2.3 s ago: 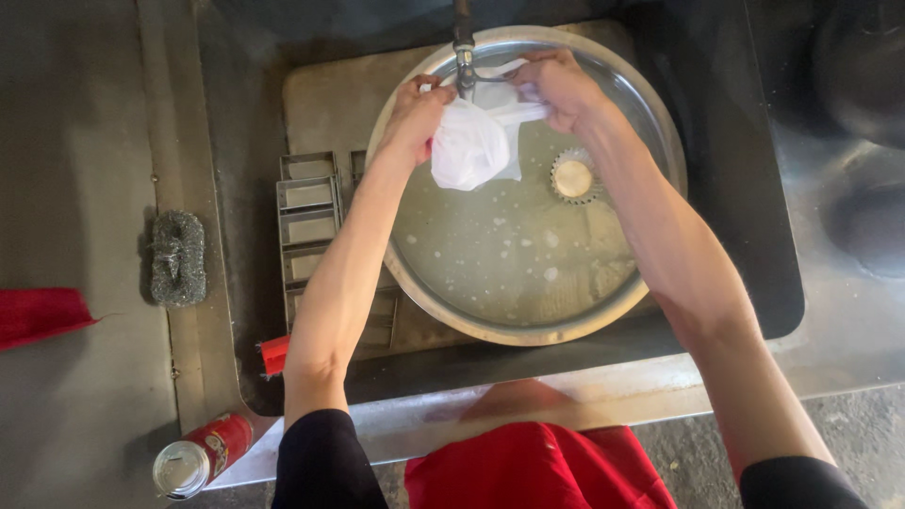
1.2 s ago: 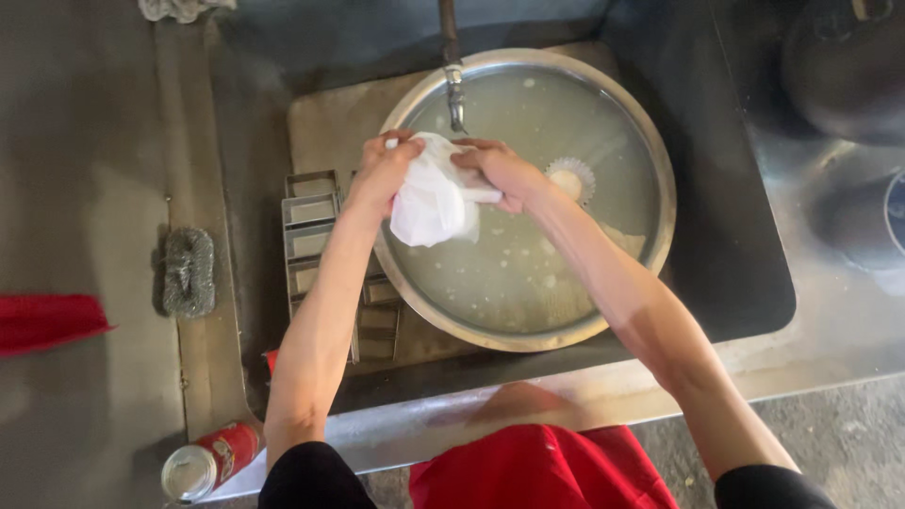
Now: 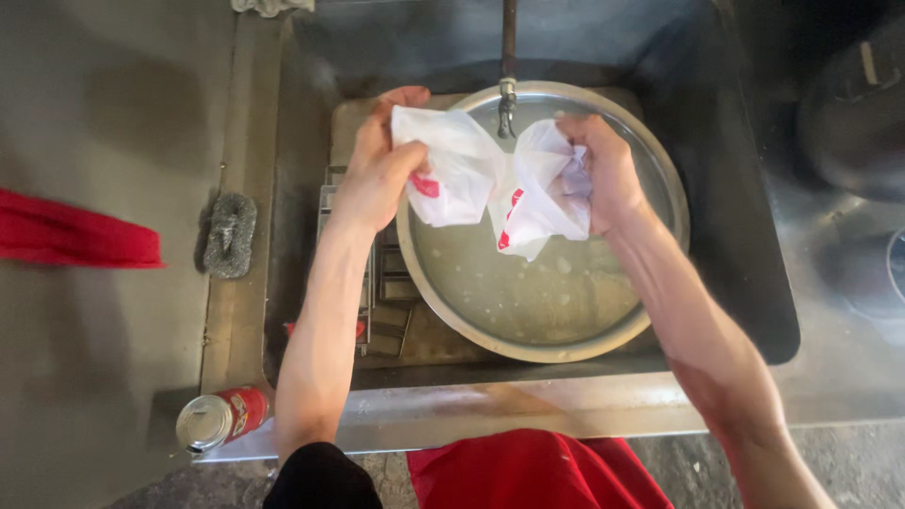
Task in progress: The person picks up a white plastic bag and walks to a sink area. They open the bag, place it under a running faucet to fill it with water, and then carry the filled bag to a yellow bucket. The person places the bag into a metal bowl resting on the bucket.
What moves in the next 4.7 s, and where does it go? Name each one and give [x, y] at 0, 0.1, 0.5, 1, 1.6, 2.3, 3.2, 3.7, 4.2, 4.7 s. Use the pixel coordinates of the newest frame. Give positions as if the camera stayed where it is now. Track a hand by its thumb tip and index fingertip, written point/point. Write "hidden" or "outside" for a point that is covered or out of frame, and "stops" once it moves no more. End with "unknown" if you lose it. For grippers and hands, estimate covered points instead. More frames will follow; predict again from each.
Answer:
white plastic bag with red logo: [447, 167] [454, 167] [538, 168] [527, 180] [511, 252] [480, 211] [527, 240] [525, 224] [559, 231] [576, 244]
white plastic bag with red logo: [540, 191] [548, 195] [570, 179] [597, 159] [629, 135] [571, 217] hidden hidden hidden hidden
left hand: [431, 146]/[427, 92] [427, 150]/[420, 97] [531, 219]/[553, 170] [564, 274]/[549, 205] [523, 266]/[530, 238] [481, 172]/[472, 216] [529, 207]/[538, 212] [533, 205]/[540, 199] [556, 230]/[562, 224] [575, 249]/[582, 227]
right hand: [569, 117]/[534, 145] [572, 111]/[534, 154] [574, 146]/[540, 157] [554, 165]/[524, 172] [676, 138]/[667, 129] [604, 211]/[595, 191] [587, 281]/[567, 246] [581, 299]/[574, 270] [603, 264]/[602, 255] [603, 260]/[598, 249]

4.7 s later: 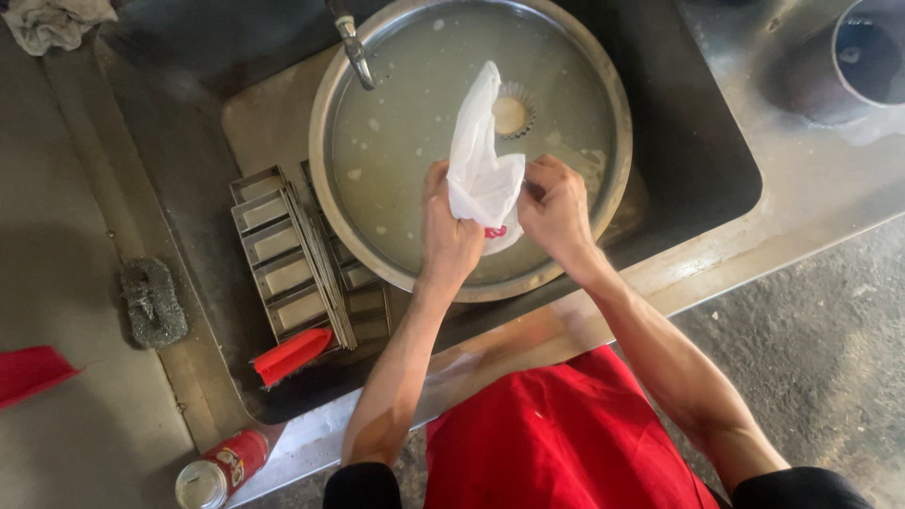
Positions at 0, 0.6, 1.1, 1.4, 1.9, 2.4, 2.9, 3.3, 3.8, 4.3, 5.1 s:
white plastic bag with red logo: [485, 181] [480, 189] [479, 190] [465, 197] [471, 186] [448, 187] [429, 190] [428, 205] [440, 175] [420, 158] [384, 104]
left hand: [480, 191]/[479, 164] [494, 199]/[487, 188] [491, 212]/[478, 189] [476, 224]/[477, 197] [460, 193]/[447, 179] [400, 190]/[394, 184] [384, 190]/[378, 181] [390, 221]/[384, 208] [386, 200]/[384, 191] [396, 164]/[391, 155] [337, 71]/[347, 65]
right hand: [523, 185]/[514, 175] [509, 180]/[506, 173] [497, 155]/[483, 151] [480, 166]/[470, 161] [474, 165]/[464, 155] [490, 155]/[477, 144] [450, 155]/[437, 143] [461, 167]/[443, 151] [462, 141]/[442, 143] [459, 112]/[446, 112] [368, 69]/[379, 51]

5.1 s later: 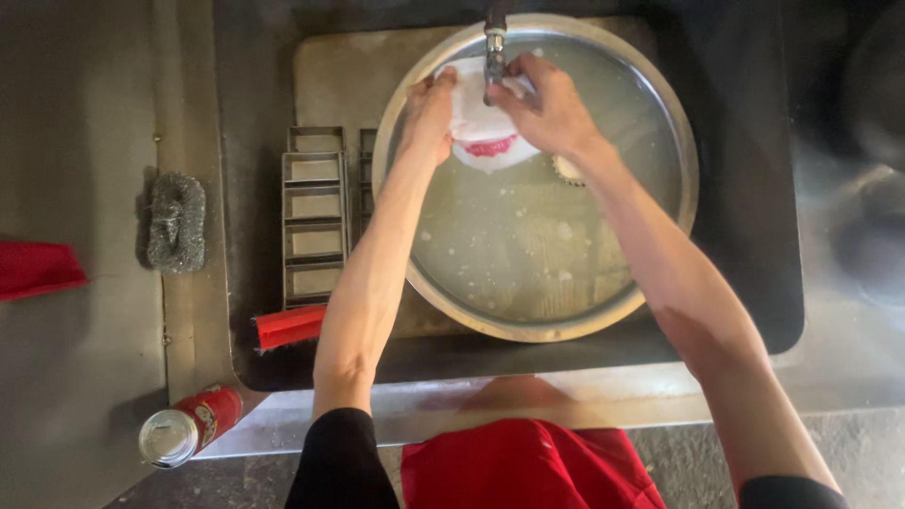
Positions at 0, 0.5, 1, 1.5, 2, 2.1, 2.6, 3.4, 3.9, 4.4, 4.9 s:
metal faucet lever: [501, 82] [517, 64] stops
left hand: [450, 69]/[458, 65] [451, 80]/[451, 75] [446, 93]/[444, 88] [448, 93]/[450, 90] [448, 94]/[442, 91] [448, 93]/[445, 90] [448, 89]/[448, 84] [451, 97]/[449, 90] stops
right hand: [495, 88]/[510, 73] [519, 93]/[523, 58] [521, 73]/[514, 80] [522, 70]/[513, 75] [520, 72]/[513, 81] [520, 72]/[513, 81] [521, 70]/[513, 70] stops

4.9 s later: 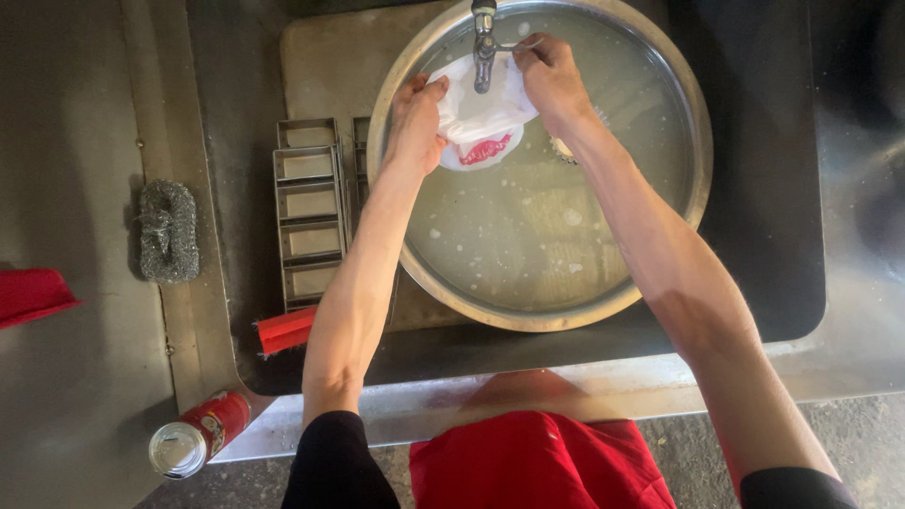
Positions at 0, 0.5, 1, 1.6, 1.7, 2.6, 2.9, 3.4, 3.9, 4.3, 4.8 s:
white plastic bag with red logo: [481, 113] [481, 114] [480, 114] [481, 114] [480, 113] [480, 115] [481, 115] [487, 110] [487, 110] [488, 111] [470, 130]
metal faucet lever: [512, 48] [512, 48] [512, 48] [512, 48] [512, 48] [512, 48] [512, 48] [512, 48] [512, 48] [512, 48] [508, 74]
left hand: [444, 81]/[445, 74] [443, 82]/[441, 73] [443, 83]/[441, 76] [443, 84]/[440, 75] [443, 84]/[441, 75] [443, 86]/[442, 77] [443, 87]/[442, 77] [448, 71]/[452, 57] [445, 74]/[444, 61] [447, 76]/[443, 63] [442, 94]/[441, 86]
right hand: [519, 52]/[508, 53] [517, 53]/[508, 54] [516, 52]/[506, 53] [516, 56]/[506, 56] [517, 57]/[507, 55] [516, 56]/[508, 60] [516, 56]/[508, 58] [528, 15]/[505, 36] [529, 16]/[506, 43] [531, 22]/[508, 44] [492, 103]/[505, 76]

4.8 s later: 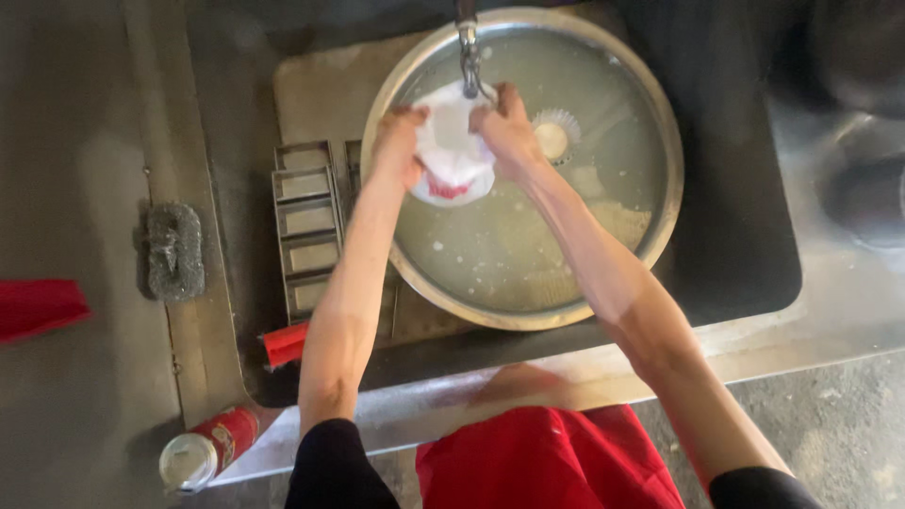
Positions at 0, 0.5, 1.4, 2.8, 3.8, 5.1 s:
white plastic bag with red logo: [452, 144] [485, 185] outside outside outside outside
left hand: [425, 113]/[423, 107] [479, 145]/[487, 133] outside outside outside outside
right hand: [470, 116]/[480, 94] [512, 135]/[519, 120] outside outside outside outside

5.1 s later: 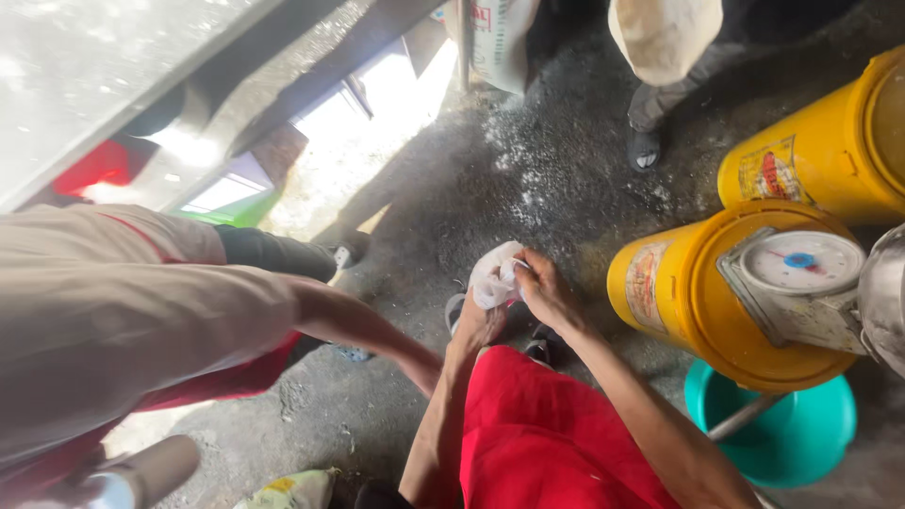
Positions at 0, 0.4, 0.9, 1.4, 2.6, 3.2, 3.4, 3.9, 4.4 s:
white plastic bag with red logo: [496, 277] [563, 294] [556, 236] [521, 128] [497, 43] outside outside outside outside
left hand: [509, 273]/[514, 256] [571, 288]/[583, 284] [569, 235]/[575, 251] [519, 133]/[530, 137] [495, 35]/[492, 44] outside outside outside outside
right hand: [517, 261]/[510, 262] [584, 271]/[576, 272] [588, 220]/[578, 223] [541, 97]/[535, 108] outside outside outside outside outside

